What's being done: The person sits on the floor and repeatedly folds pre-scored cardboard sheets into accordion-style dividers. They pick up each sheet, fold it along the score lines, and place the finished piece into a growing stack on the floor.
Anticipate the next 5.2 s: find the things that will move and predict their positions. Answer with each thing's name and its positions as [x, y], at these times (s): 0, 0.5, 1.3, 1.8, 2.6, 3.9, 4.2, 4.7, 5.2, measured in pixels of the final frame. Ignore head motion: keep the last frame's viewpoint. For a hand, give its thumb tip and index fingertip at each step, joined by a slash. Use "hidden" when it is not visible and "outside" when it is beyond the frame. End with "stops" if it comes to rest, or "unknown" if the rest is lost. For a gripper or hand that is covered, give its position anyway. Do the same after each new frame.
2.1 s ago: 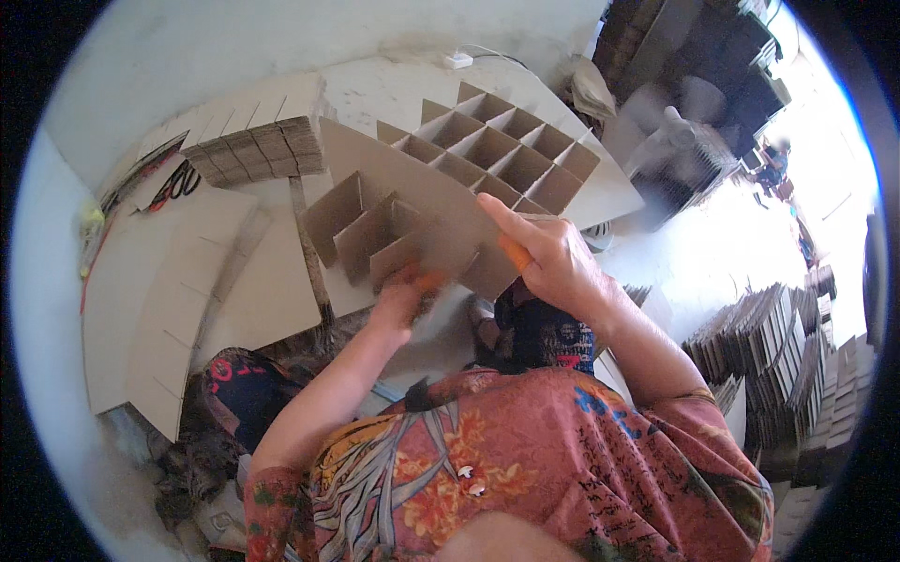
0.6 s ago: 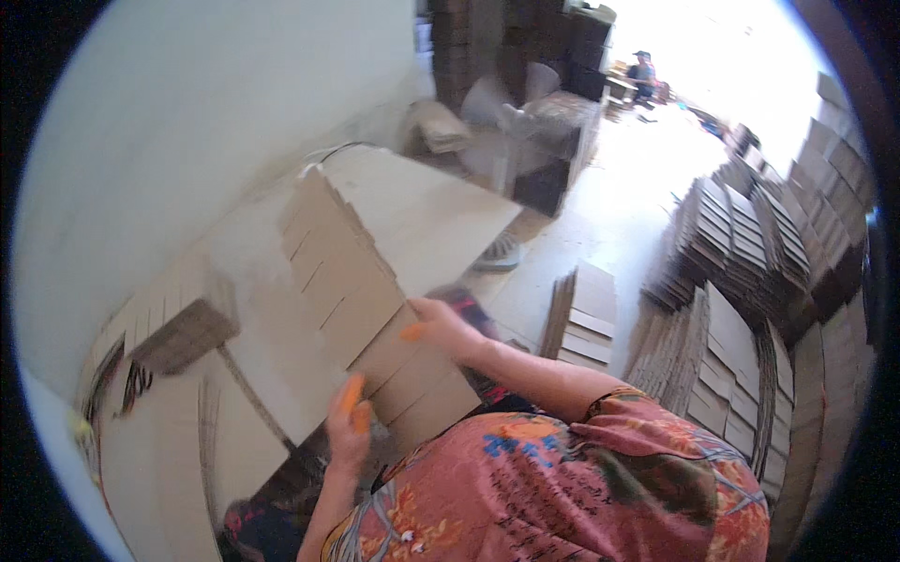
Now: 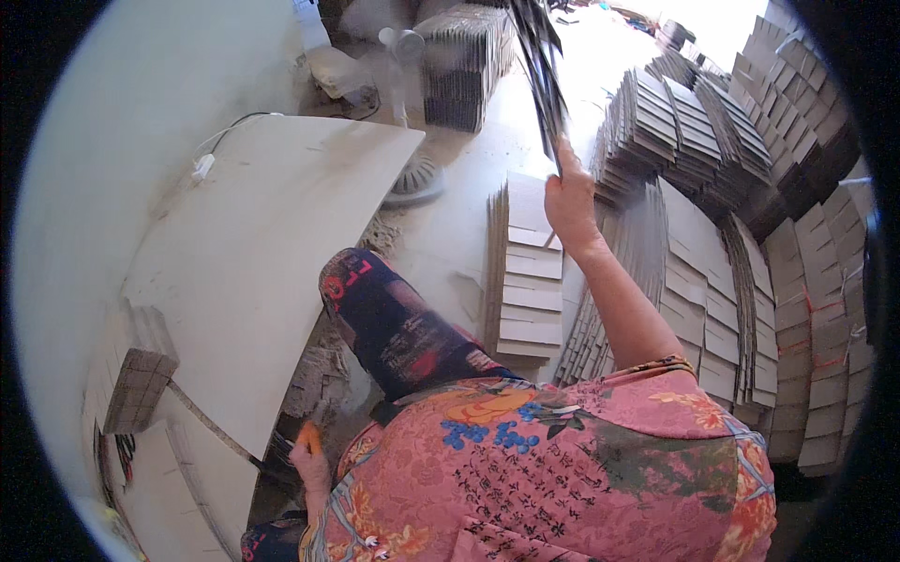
assembled cardboard grid divider: [539, 70] [532, 259] [549, 227] [526, 238] stops
cardboard grid divider built on a slotted sheet: hidden hidden hidden hidden hidden [217, 357] [207, 364] [213, 367] [155, 404]
left hand: [313, 432]/[311, 425] [329, 456]/[325, 454] [337, 449]/[335, 449] [337, 448]/[336, 449] [284, 426]/[282, 422] [263, 416]/[252, 390] [295, 404]/[284, 380] [276, 414]/[263, 396] [198, 446]/[194, 436]
right hand: [557, 178]/[558, 137] [513, 281]/[519, 274] [525, 265]/[533, 252] [485, 313]/[481, 299] [398, 241]/[388, 229] [239, 333]/[247, 344] [250, 354]/[270, 353] [260, 359]/[264, 353] [213, 395]/[210, 390]

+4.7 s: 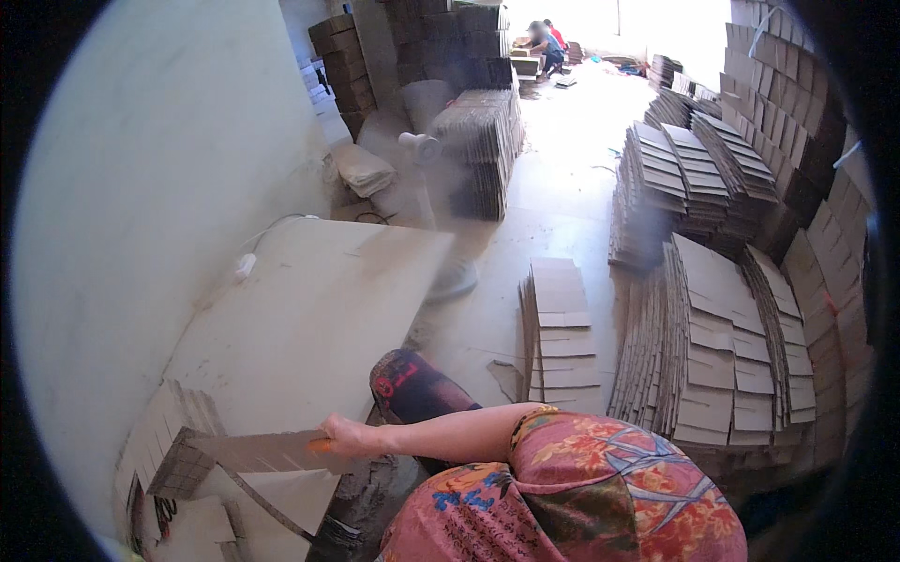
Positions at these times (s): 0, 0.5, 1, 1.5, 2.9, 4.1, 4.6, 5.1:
cardboard grid divider built on a slotted sheet: [267, 452] [214, 480] [215, 446] [249, 471] [226, 485] [279, 479] [257, 488] [292, 476]
long slotted cardboard strip: hidden [272, 526] [317, 553] [337, 557] outside outside outside [349, 530]
long slotted cardboard strip: hidden hidden hidden outside outside outside outside [283, 556]
long slotted cardboard strip: hidden hidden hidden hidden outside outside outside [282, 552]
left hand: [329, 496]/[315, 480] [251, 519]/[246, 510] [277, 507]/[276, 494] [309, 498]/[305, 487] [244, 518]/[250, 522] [233, 555]/[230, 561] [253, 510]/[254, 505] [245, 493]/[249, 488]
right hand: [313, 448]/[317, 443] [272, 477]/[269, 473] [273, 436]/[270, 429] [296, 447]/[297, 443] [289, 463]/[270, 463] [305, 457]/[294, 451] [292, 458]/[281, 453] [303, 446]/[305, 443]

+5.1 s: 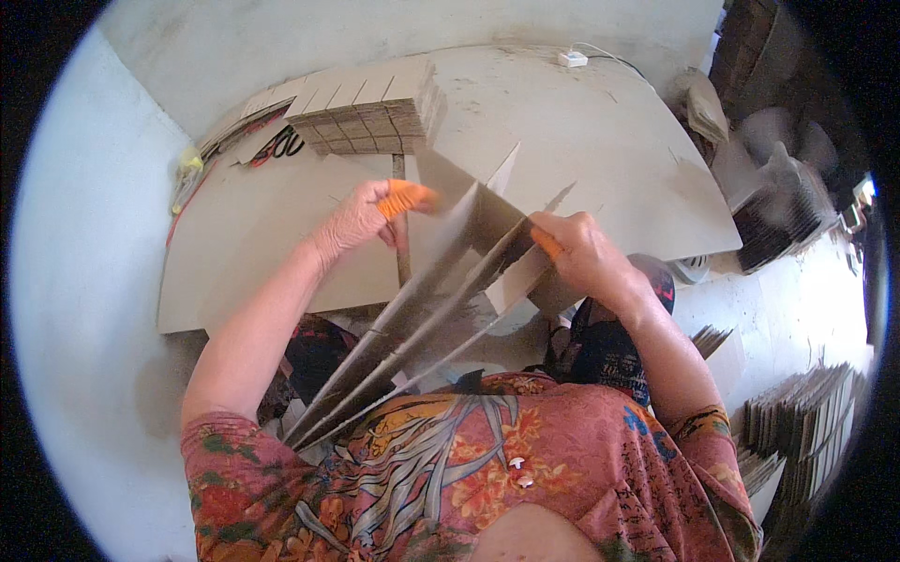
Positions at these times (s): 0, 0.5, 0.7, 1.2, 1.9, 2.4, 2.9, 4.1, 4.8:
cardboard grid divider built on a slotted sheet: [485, 239] [475, 248] [454, 256] [462, 255] [505, 200] [524, 183] [598, 167] [509, 220] [545, 206]
long slotted cardboard strip: [471, 334] [466, 344] [452, 357] [458, 352] [503, 267] [512, 245] hidden [510, 268] hidden
long slotted cardboard strip: [443, 316] [424, 328] [413, 333] [437, 334] [489, 228] hidden hidden [498, 237] hidden
long slotted cardboard strip: [408, 295] [402, 301] [385, 307] [397, 314] [474, 211] hidden hidden [461, 225] hidden
long slotted cardboard strip: [253, 239] [292, 245] [303, 285] [345, 305] [461, 191] hidden hidden [451, 200] hidden
short slotted cardboard sheet: [360, 87] [360, 87] [360, 87] [360, 87] [360, 87] [348, 79] [533, 150] [590, 158] [562, 170]
left hand: [419, 203]/[419, 203] [310, 225]/[307, 227] [334, 209]/[334, 217] [392, 203]/[390, 215] [394, 114]/[380, 85] [370, 95]/[371, 95] [476, 244]/[494, 208] [394, 207]/[397, 201] [554, 251]/[566, 230]
right hand: [539, 232]/[539, 232] [537, 240]/[534, 230] [539, 240]/[532, 223] [551, 240]/[547, 229] [585, 146]/[584, 151] [572, 146]/[577, 130] [582, 172]/[562, 164] [637, 195]/[634, 192] [608, 213]/[606, 207]

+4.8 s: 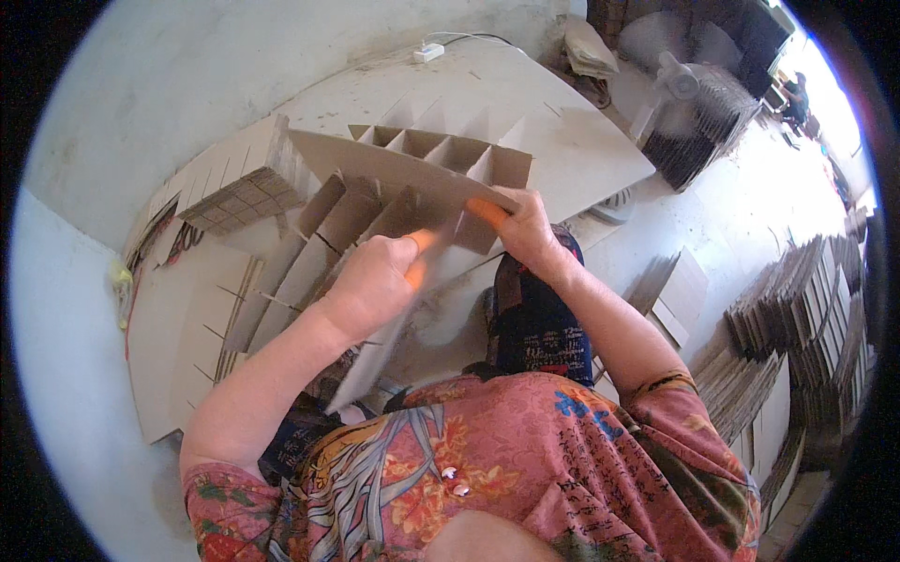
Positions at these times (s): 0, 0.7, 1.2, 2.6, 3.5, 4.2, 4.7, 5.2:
cardboard grid divider built on a slotted sheet: [387, 232] [399, 255] [403, 255] [327, 235] [327, 235] [366, 228] [368, 224] [377, 221]
short slotted cardboard sheet: [408, 183] [410, 186] [413, 194] [355, 169] hidden [378, 165] [377, 165] [386, 161]
short slotted cardboard sheet: [229, 166] [229, 166] [229, 166] [229, 166] [381, 179] [374, 203] [390, 204] [387, 198]
left hand: [421, 267]/[429, 240] [369, 238]/[372, 229] [365, 236]/[364, 232] [257, 166]/[257, 142] [265, 187]/[268, 180] [361, 279]/[349, 264] [324, 253]/[311, 241] [331, 259]/[329, 252]
right hand: [474, 205]/[472, 199] [499, 220]/[468, 177] [502, 225]/[466, 183] [405, 148]/[408, 123] [440, 209]/[438, 202] [447, 217]/[446, 213] [462, 223]/[453, 174] [458, 224]/[414, 183]

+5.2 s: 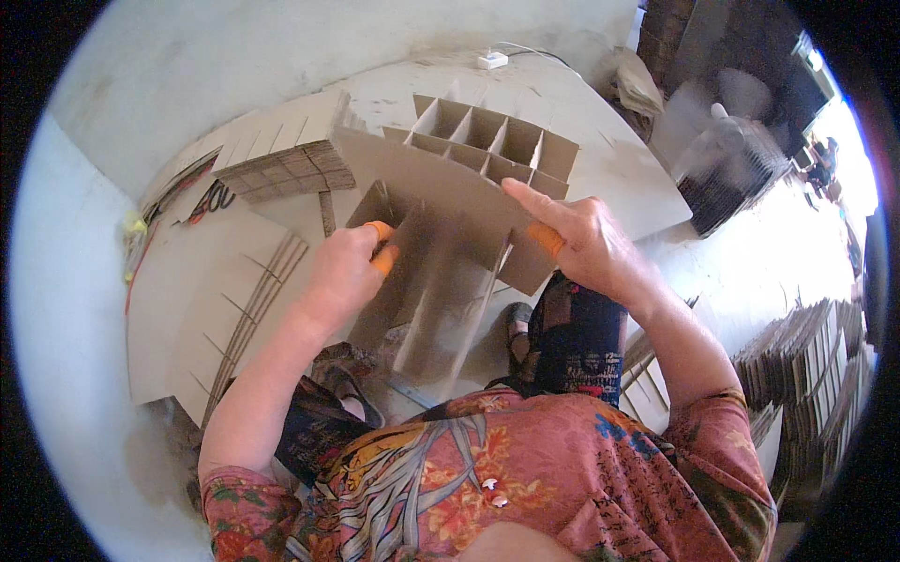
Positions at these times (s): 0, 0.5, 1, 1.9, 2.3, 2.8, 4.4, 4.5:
cardboard grid divider built on a slotted sheet: [450, 218] [460, 218] [443, 200] [383, 224] [383, 224] [383, 224] [438, 196] [438, 196]
short slotted cardboard sheet: [450, 197] [455, 233] [444, 207] hidden hidden hidden hidden hidden
short slotted cardboard sheet: [278, 129] [278, 129] [278, 129] [330, 120] [451, 89] [409, 145] [391, 230] [392, 238]
left hand: [393, 248]/[389, 240] [394, 246]/[388, 234] [301, 174]/[283, 151] [320, 199]/[319, 165] [320, 270]/[307, 241] [286, 266]/[290, 250] [345, 290]/[349, 288] [362, 297]/[364, 297]
right hand: [536, 236]/[504, 187] [528, 254]/[492, 216] [524, 231]/[496, 193] [467, 183]/[462, 181] [575, 171]/[563, 156] [513, 194]/[507, 180] [474, 238]/[446, 199] [473, 244]/[443, 208]

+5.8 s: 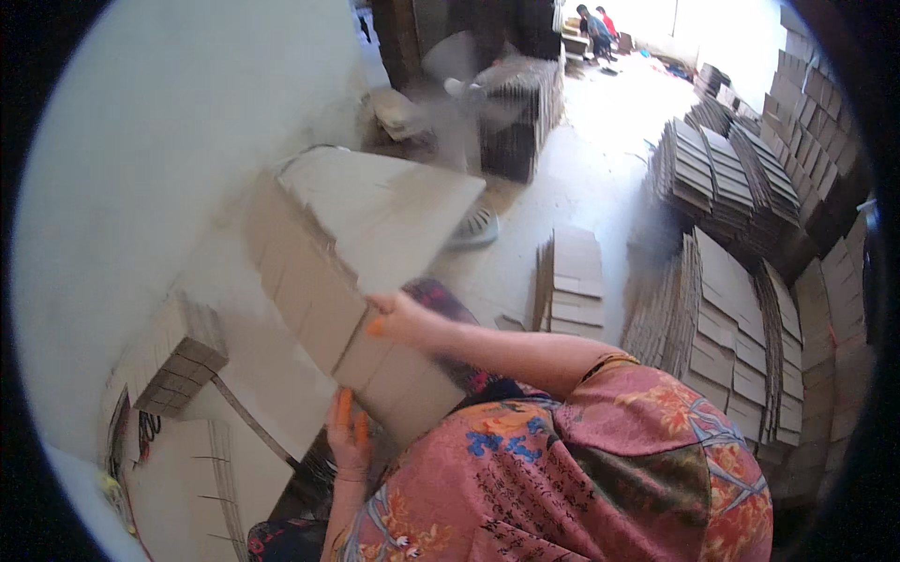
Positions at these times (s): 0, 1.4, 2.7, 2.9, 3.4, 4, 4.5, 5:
cardboard grid divider built on a slotted sheet: [352, 323] [538, 281] stops
short slotted cardboard sheet: [157, 344] [157, 344] [153, 354] [183, 360] [284, 348] [253, 338] [238, 317] [284, 370]
long slotted cardboard strip: [183, 492] [183, 492] [183, 492] [183, 492] [183, 492] [216, 484] [296, 471] [305, 454]
left hand: [361, 414]/[347, 392] [361, 483]/[359, 475] [165, 340]/[163, 339] [227, 367]/[218, 346] [231, 492]/[200, 493] [209, 455]/[208, 464] [284, 400]/[285, 404] [262, 421]/[244, 414]
right hand: [367, 332]/[354, 314] [571, 346]/[597, 334] [318, 367]/[315, 363] [311, 340]/[304, 348] [319, 341]/[318, 340] [319, 334]/[318, 336] [314, 313]/[308, 312] [322, 352]/[316, 335]

